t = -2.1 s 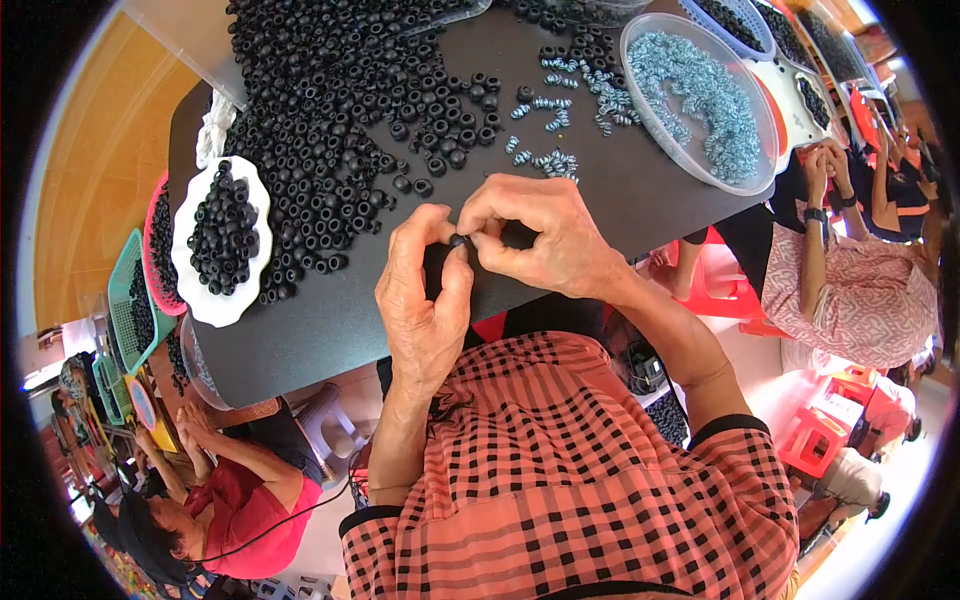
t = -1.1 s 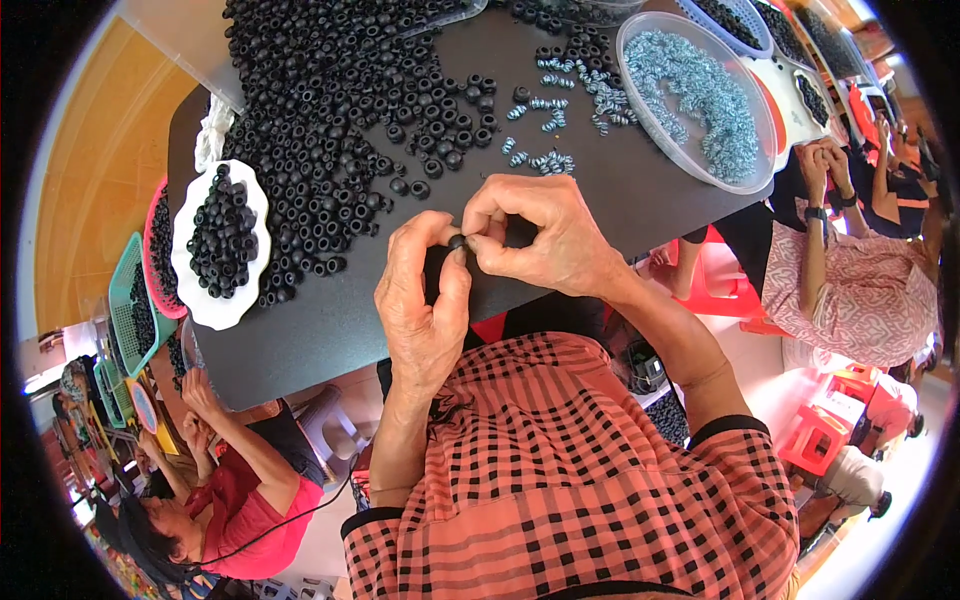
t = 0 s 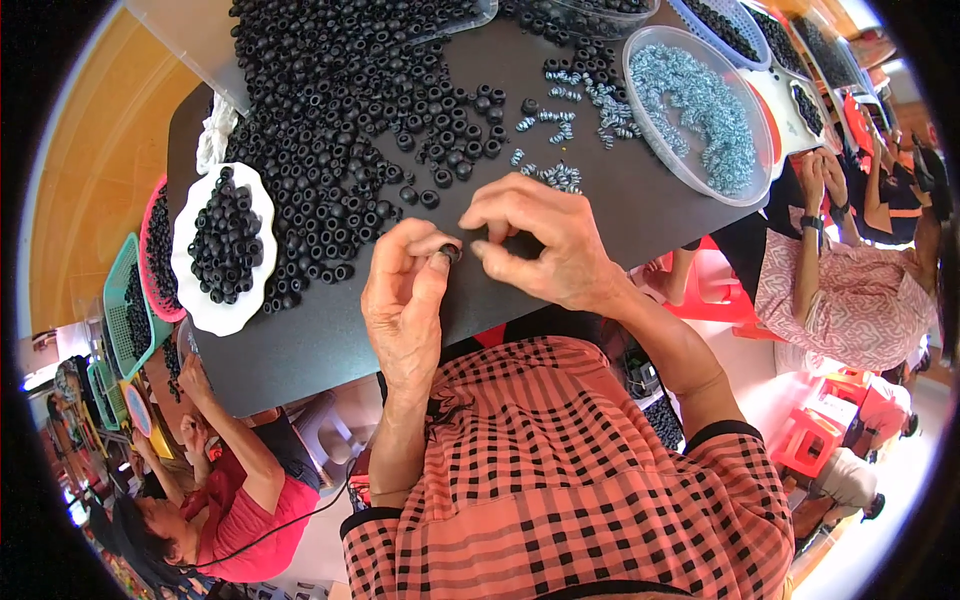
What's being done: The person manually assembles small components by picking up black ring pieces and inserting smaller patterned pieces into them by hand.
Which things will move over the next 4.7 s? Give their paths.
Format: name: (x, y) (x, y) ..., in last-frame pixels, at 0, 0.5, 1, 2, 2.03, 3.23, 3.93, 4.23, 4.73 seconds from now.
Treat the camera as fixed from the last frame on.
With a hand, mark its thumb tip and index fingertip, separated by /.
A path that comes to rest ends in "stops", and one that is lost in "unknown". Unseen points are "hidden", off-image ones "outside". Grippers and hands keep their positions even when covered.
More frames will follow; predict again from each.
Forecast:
small black plunger insert: (454, 250) (463, 253) (469, 254) (478, 199) stops
left hand: (441, 257)/(432, 226) (447, 257)/(432, 218) (452, 257)/(460, 233) (443, 262)/(452, 240) (443, 263)/(452, 240) (454, 260)/(462, 247) stops
right hand: (485, 246)/(474, 221) (475, 261)/(463, 235) (475, 257)/(467, 236) (590, 166)/(586, 153) (588, 159)/(583, 147) (565, 144)/(564, 132) (576, 151)/(572, 138) (555, 136)/(552, 123) (566, 142)/(571, 132)

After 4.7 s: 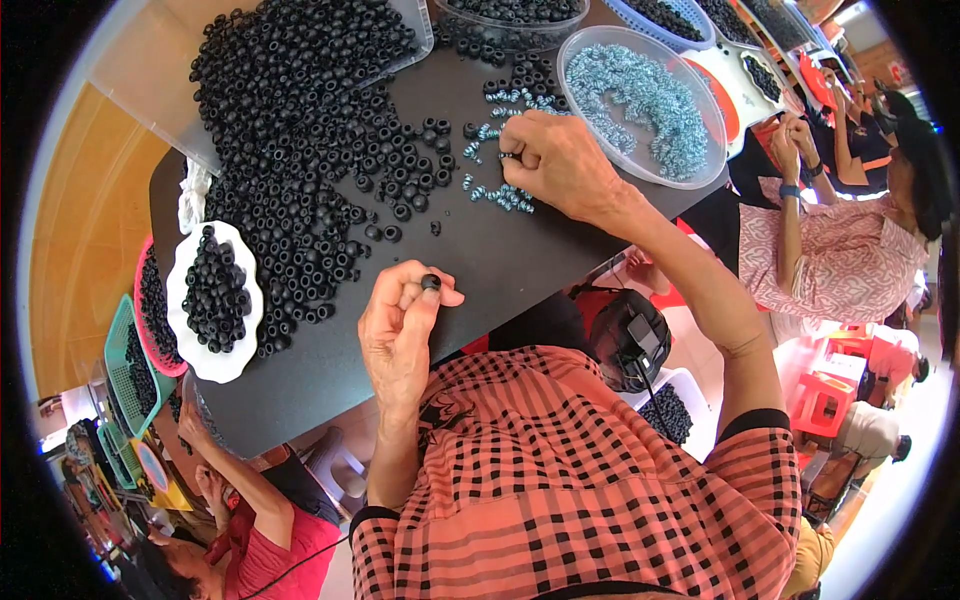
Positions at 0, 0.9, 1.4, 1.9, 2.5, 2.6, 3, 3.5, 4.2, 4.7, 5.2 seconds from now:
small silver-blue coil spring: (507, 156) (444, 283) (440, 288) (436, 286) (437, 283) (438, 283) (439, 283) (449, 283) (448, 288) (446, 286) (440, 287)
right hand: (515, 159)/(517, 148) (456, 287)/(448, 275) (453, 286)/(447, 276) (449, 287)/(442, 276) (450, 268)/(444, 266) stops

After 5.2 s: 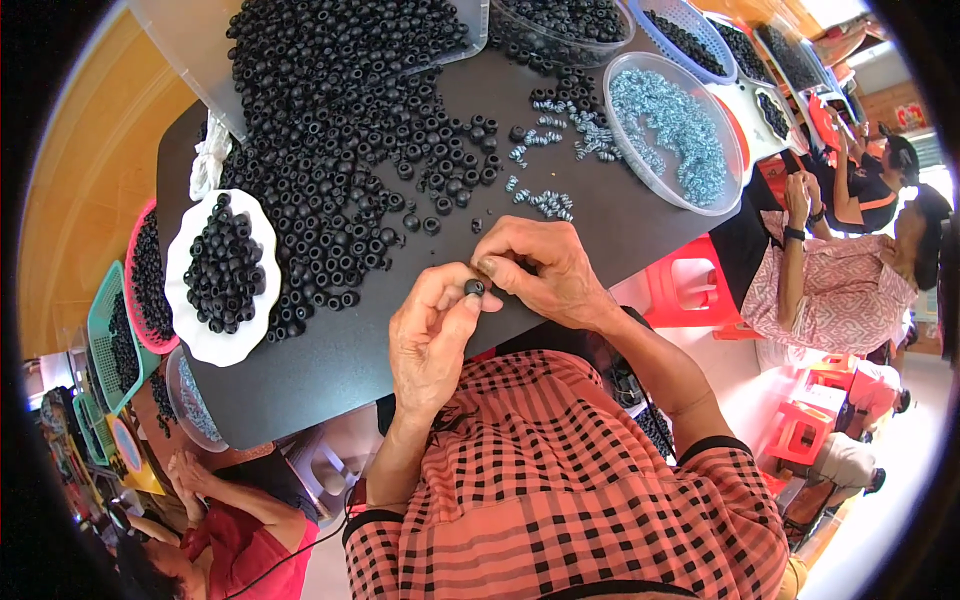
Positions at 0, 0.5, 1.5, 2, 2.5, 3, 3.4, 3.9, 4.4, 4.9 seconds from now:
round black hollow bead: (474, 288) (451, 291) (446, 290) (445, 289) stops
small black plunger insert: (477, 225) (477, 225) (477, 225) (473, 228) (448, 275) (446, 273) (446, 265) (446, 265) (442, 273) (443, 281)
small silver-blue coil spring: (475, 286) (452, 291) (447, 290) (446, 287) (440, 286) (439, 287) (436, 286) (439, 285) (439, 285) hidden
left hand: (469, 298)/(477, 280) (451, 298)/(456, 283) (442, 296)/(449, 282) (441, 295)/(449, 281) (433, 293)/(438, 273) stops
right hand: (486, 265)/(485, 263) (479, 230)/(477, 235) (471, 195)/(461, 183) (488, 232)/(471, 224) (462, 284)/(452, 268) (458, 283)/(443, 270) (455, 277)/(446, 267) (456, 271)/(433, 259) (456, 277)/(437, 265) (458, 283)/(443, 273)

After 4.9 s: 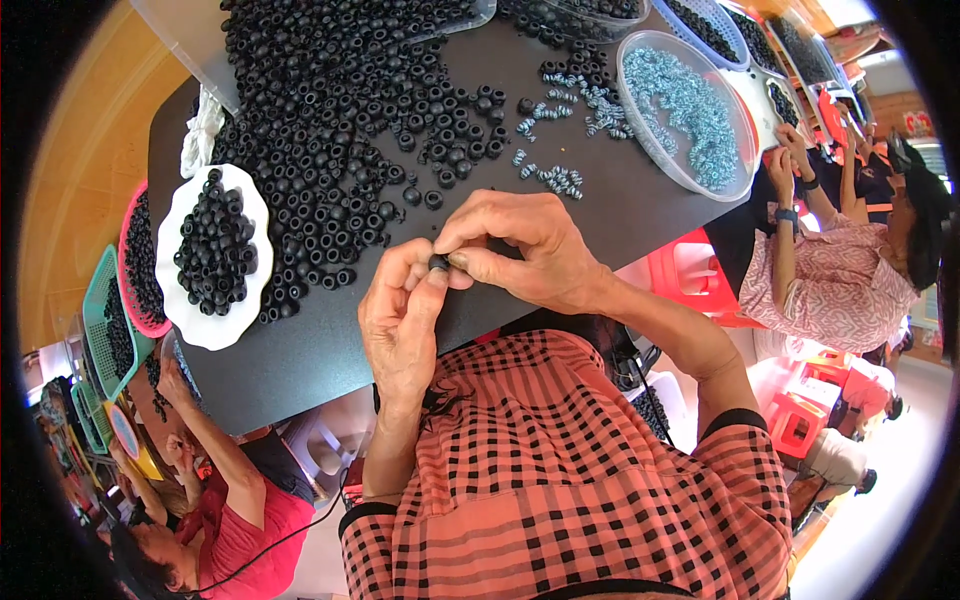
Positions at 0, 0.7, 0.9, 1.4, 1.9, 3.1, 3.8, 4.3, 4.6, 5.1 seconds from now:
left hand: (432, 269)/(438, 248) (434, 268)/(437, 250) (436, 270)/(438, 248) (439, 268)/(442, 251) (438, 270)/(440, 252) (430, 274)/(435, 249) (423, 268)/(439, 255) (419, 260)/(434, 280) (406, 252)/(432, 264) (407, 244)/(420, 276)
right hand: (460, 260)/(444, 249) (458, 260)/(439, 247) (460, 257)/(444, 248) (460, 263)/(443, 253) (459, 265)/(444, 253) (444, 279)/(426, 235) (442, 278)/(430, 239) (438, 269)/(426, 239) (435, 258)/(422, 232) (437, 261)/(426, 237)

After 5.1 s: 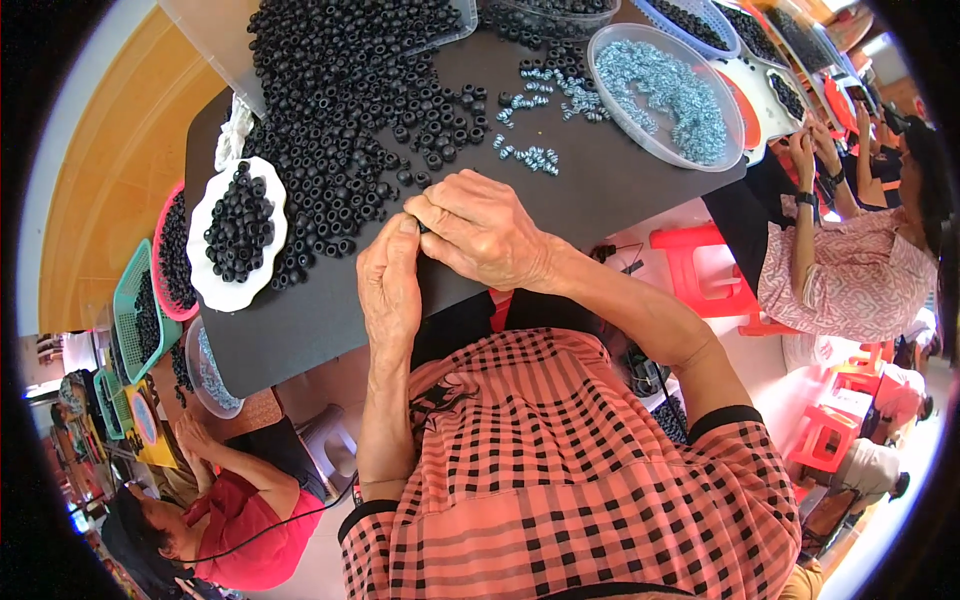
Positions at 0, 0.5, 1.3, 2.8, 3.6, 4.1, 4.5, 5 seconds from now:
small black plunger insert: hidden (419, 205) (428, 216) (423, 219) (419, 230) hidden hidden hidden
left hand: (399, 219)/(412, 251) (410, 219)/(422, 197) (429, 229)/(420, 200) (420, 234)/(430, 217) (460, 240)/(418, 187) (451, 200)/(436, 186) (426, 188)/(441, 191) (427, 192)/(432, 177)
right hand: (425, 234)/(411, 208) (423, 221)/(404, 194) (430, 226)/(406, 199) (426, 233)/(405, 197) (425, 242)/(413, 209) (427, 246)/(418, 218) (432, 250)/(435, 230) (426, 238)/(427, 215)

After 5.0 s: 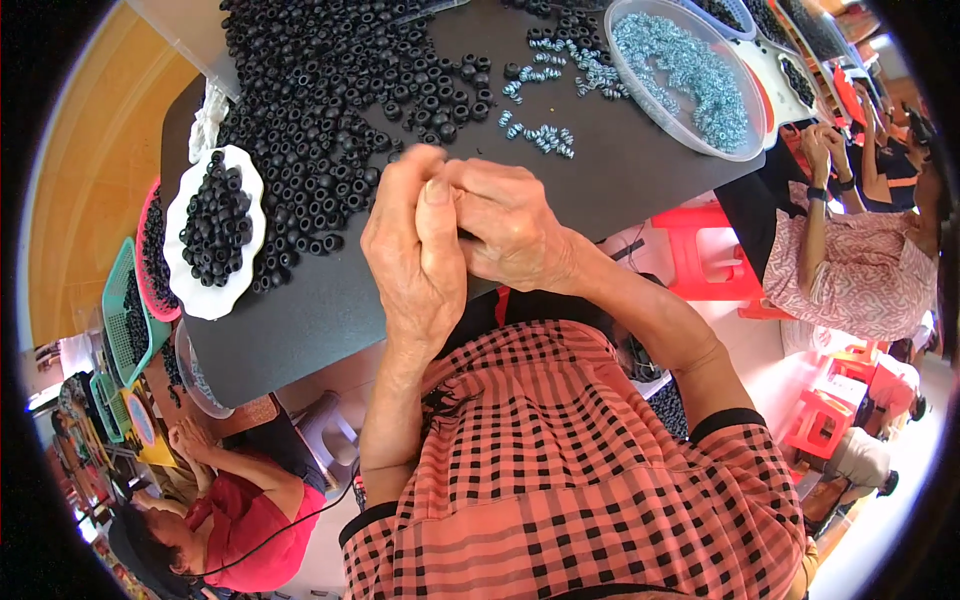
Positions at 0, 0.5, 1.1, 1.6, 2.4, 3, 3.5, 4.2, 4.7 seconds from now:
round black hollow bead: (418, 211) (414, 206) (410, 214) (414, 223) (437, 257) (437, 243) (434, 238) (430, 230) (436, 229)
small black plunger insert: hidden (415, 199) (414, 211) (415, 213) (427, 230) (437, 245) (436, 236) (434, 224) (437, 224)
left hand: (426, 181)/(431, 162) (415, 217)/(420, 185) (412, 224)/(407, 193) (403, 226)/(437, 219) (423, 246)/(463, 240) (407, 232)/(456, 230) (424, 246)/(472, 246) (420, 234)/(451, 226) (429, 233)/(457, 220)
right hand: (425, 233)/(426, 208) (425, 219)/(401, 181) (431, 205)/(415, 190) (435, 198)/(415, 188) (422, 230)/(459, 229) (425, 212)/(464, 237) (432, 235)/(476, 237) (435, 198)/(435, 210) (431, 199)/(430, 201)

